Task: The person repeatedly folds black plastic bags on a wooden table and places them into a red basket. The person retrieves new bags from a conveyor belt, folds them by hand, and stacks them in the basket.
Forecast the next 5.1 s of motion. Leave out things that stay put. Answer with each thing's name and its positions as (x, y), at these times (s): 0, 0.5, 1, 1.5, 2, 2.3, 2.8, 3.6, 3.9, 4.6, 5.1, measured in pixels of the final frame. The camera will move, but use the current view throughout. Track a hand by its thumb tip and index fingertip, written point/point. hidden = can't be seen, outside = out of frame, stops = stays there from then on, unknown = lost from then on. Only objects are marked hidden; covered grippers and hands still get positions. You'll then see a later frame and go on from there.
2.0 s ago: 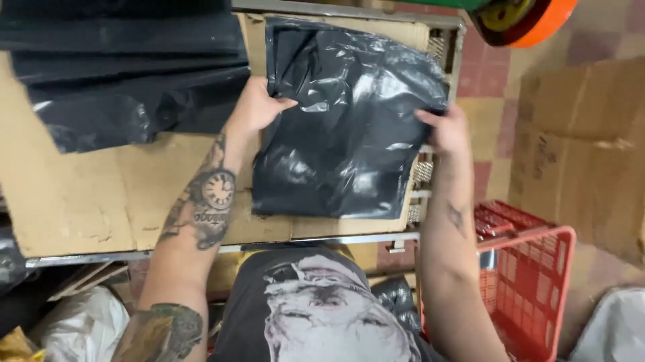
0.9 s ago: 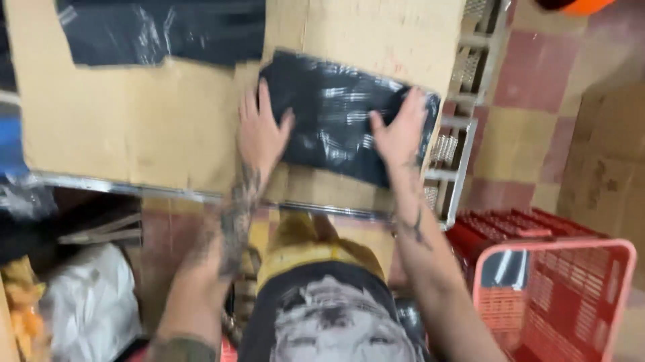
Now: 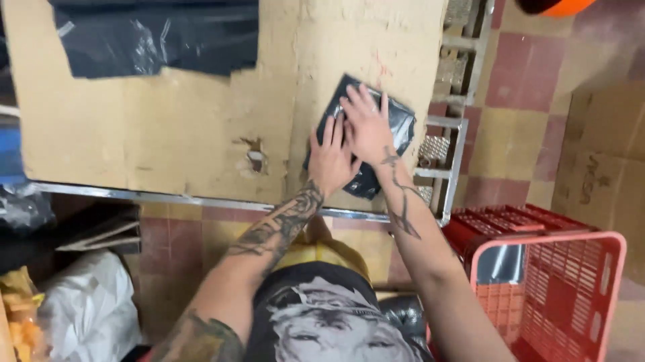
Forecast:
black plastic bag: (365, 136) (351, 141) (351, 117) stops
black plastic bag: (159, 36) (159, 36) outside (214, 20) (190, 65) (165, 154) (227, 66) (218, 91) (219, 85) (222, 74) (217, 77)
left hand: (361, 151)/(351, 124) (208, 110)/(209, 91) (159, 46)/(163, 46) (121, 122)/(71, 113) (42, 183)/(46, 159) outside (75, 12)/outside (72, 42)/(83, 46) (86, 30)/(102, 18) (82, 92)/(82, 98) (196, 144)/(185, 92)
right hand: (346, 123)/(340, 99) (334, 123)/(339, 127) (244, 137)/(240, 152) (260, 93)/(273, 93) (241, 144)/(249, 106) (219, 207)/(223, 182) outside (225, 46)/(213, 43) (219, 47)/(193, 19) (101, 30)/outside (198, 22)/(188, 3)

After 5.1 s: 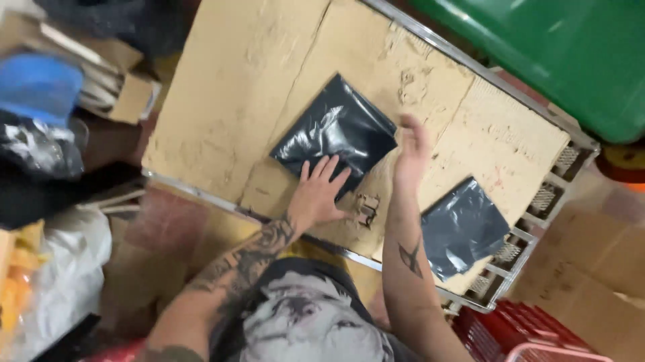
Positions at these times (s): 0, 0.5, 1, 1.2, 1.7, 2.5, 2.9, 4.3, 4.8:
black plastic bag: (464, 228) (464, 228) (464, 228) (464, 228) (464, 228) (456, 248) hidden hidden hidden
black plastic bag: (335, 136) (327, 153) (330, 148) (330, 150) (332, 158) (471, 251) (460, 237) (332, 179) (327, 175)
left hand: (345, 218)/(350, 170) (332, 180)/(314, 140) (318, 167)/(306, 132) (316, 169)/(305, 133) (316, 172)/(306, 141) (431, 254)/(424, 245) (423, 237)/(414, 224) (304, 163)/(296, 140) (321, 182)/(306, 150)
right hand: (405, 132)/(404, 116) (316, 133)/(325, 99) (311, 126)/(324, 93) (312, 129)/(323, 96) (356, 134)/(361, 125) (519, 246)/(525, 233) (500, 227)/(507, 219) (362, 170)/(355, 150) (330, 173)/(339, 132)

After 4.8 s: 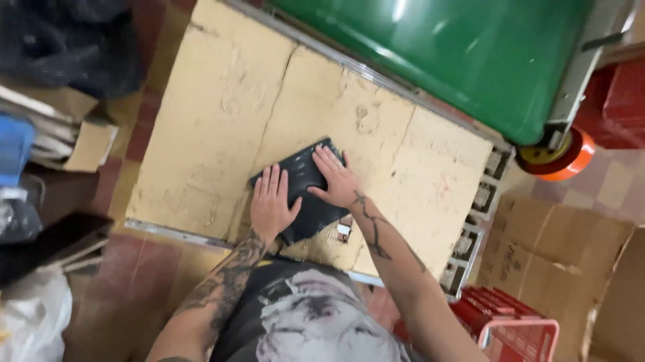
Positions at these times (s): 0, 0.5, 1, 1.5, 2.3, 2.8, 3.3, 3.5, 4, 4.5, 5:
black plastic bag: (304, 191) (326, 209) outside (500, 351) (488, 343) stops
left hand: (299, 198)/(285, 171) (319, 201)/(309, 173) (506, 360)/(510, 347) outside/(521, 344) (290, 253)/(284, 246) (278, 214)/(263, 180) (271, 207)/(258, 169) (268, 204)/(259, 169) (273, 211)/(271, 189) (328, 152)/(322, 144) (330, 57)/(340, 59)
right hand: (307, 189)/(313, 153) (347, 213)/(359, 202) outside (517, 356)/(516, 347) (412, 278)/(428, 258) (379, 255)/(416, 241) (374, 250)/(411, 236) (371, 246)/(408, 232) (385, 267)/(421, 249) (418, 213)/(424, 203) (460, 121)/(447, 115)

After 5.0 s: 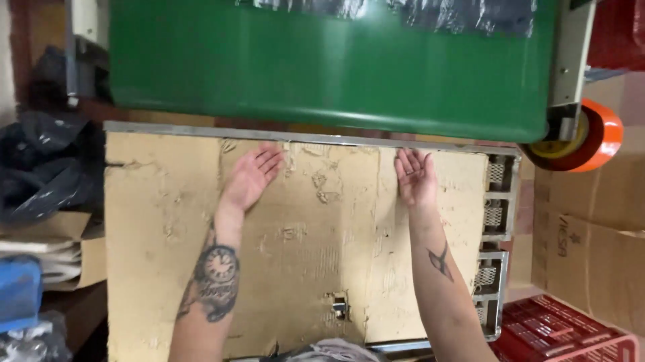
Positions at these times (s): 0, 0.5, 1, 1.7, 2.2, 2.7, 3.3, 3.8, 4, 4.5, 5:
black plastic bag: (464, 15) (450, 111) (517, 283) (410, 291) (408, 273) (409, 253) (405, 263) (406, 261) (413, 263) (438, 278) (426, 281)
black plastic bag: (300, 7) (268, 110) (294, 255) stops
left hand: (255, 152)/(269, 144) (249, 155)/(252, 152) outside (389, 295)/(382, 286) (376, 251)/(356, 238) (393, 233)/(368, 214) (333, 251)/(354, 245) (372, 260)/(351, 240) (370, 284)/(330, 271) (444, 333)/(441, 333) (413, 323)/(406, 293)
right hand: (431, 154)/(415, 151) (442, 168)/(435, 165) outside (468, 283)/(470, 276) (454, 259)/(465, 250) (452, 240)/(463, 224) (476, 292)/(459, 280) (446, 267)/(474, 250) (390, 251)/(421, 232) (504, 348)/(511, 334) (418, 270)/(431, 241)

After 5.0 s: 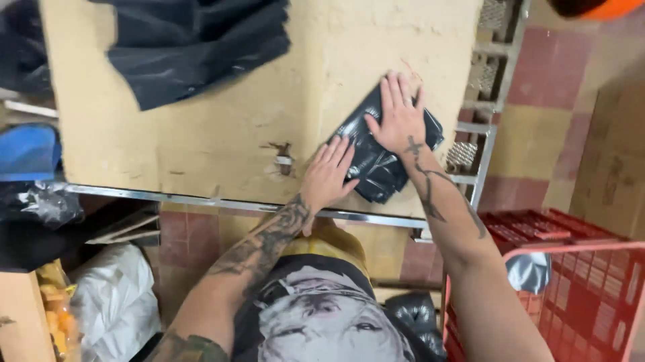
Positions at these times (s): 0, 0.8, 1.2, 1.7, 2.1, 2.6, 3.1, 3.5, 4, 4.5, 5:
black plastic bag: (383, 143) (390, 128) stops
black plastic bag: (197, 45) (137, 25) (179, 116) (196, 125) (85, 317) (204, 96) (183, 74) (179, 66) (151, 38) (189, 84) (180, 80)
left hand: (358, 181)/(353, 146) (195, 131)/(186, 126) (150, 180)/(106, 180) (188, 198)/(144, 198) outside (127, 84)/(123, 94) (130, 58)/(121, 57) (130, 67)/(80, 45) (100, 24)/(96, 12) (123, 90)/(145, 86) (199, 58)/(196, 33)
right hand: (366, 117)/(383, 79) (285, 123)/(261, 131) (246, 176)/(272, 157) (288, 201)/(303, 173) (328, 321)/(302, 308) (289, 57)/(303, 53) (261, 31)/(284, 38) (259, 57)/(271, 45) (229, 2)/outside (288, 90)/(266, 86) (226, 70)/(217, 44)

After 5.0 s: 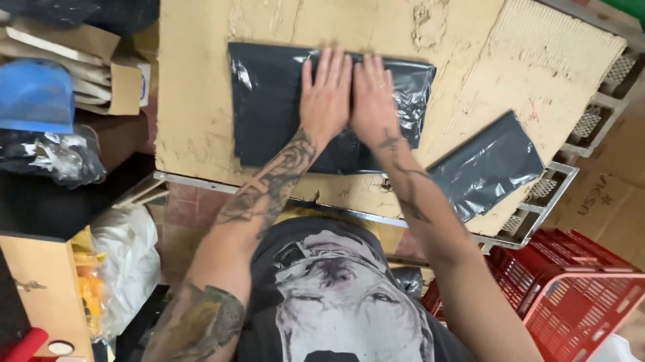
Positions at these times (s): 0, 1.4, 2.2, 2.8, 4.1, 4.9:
black plastic bag: (328, 109) (359, 128) (492, 185) (488, 199) (624, 345) (566, 307)
left hand: (346, 85)/(348, 56) (350, 156)/(329, 127) (454, 185)/(436, 179) (476, 185)/(483, 161) (590, 317)/(593, 308) (315, 284)/(308, 282)
right hand: (361, 96)/(356, 64) (344, 108)/(334, 72) (512, 168)/(529, 147) (481, 184)/(491, 159) (633, 351)/(644, 346) (617, 294)/(623, 291)

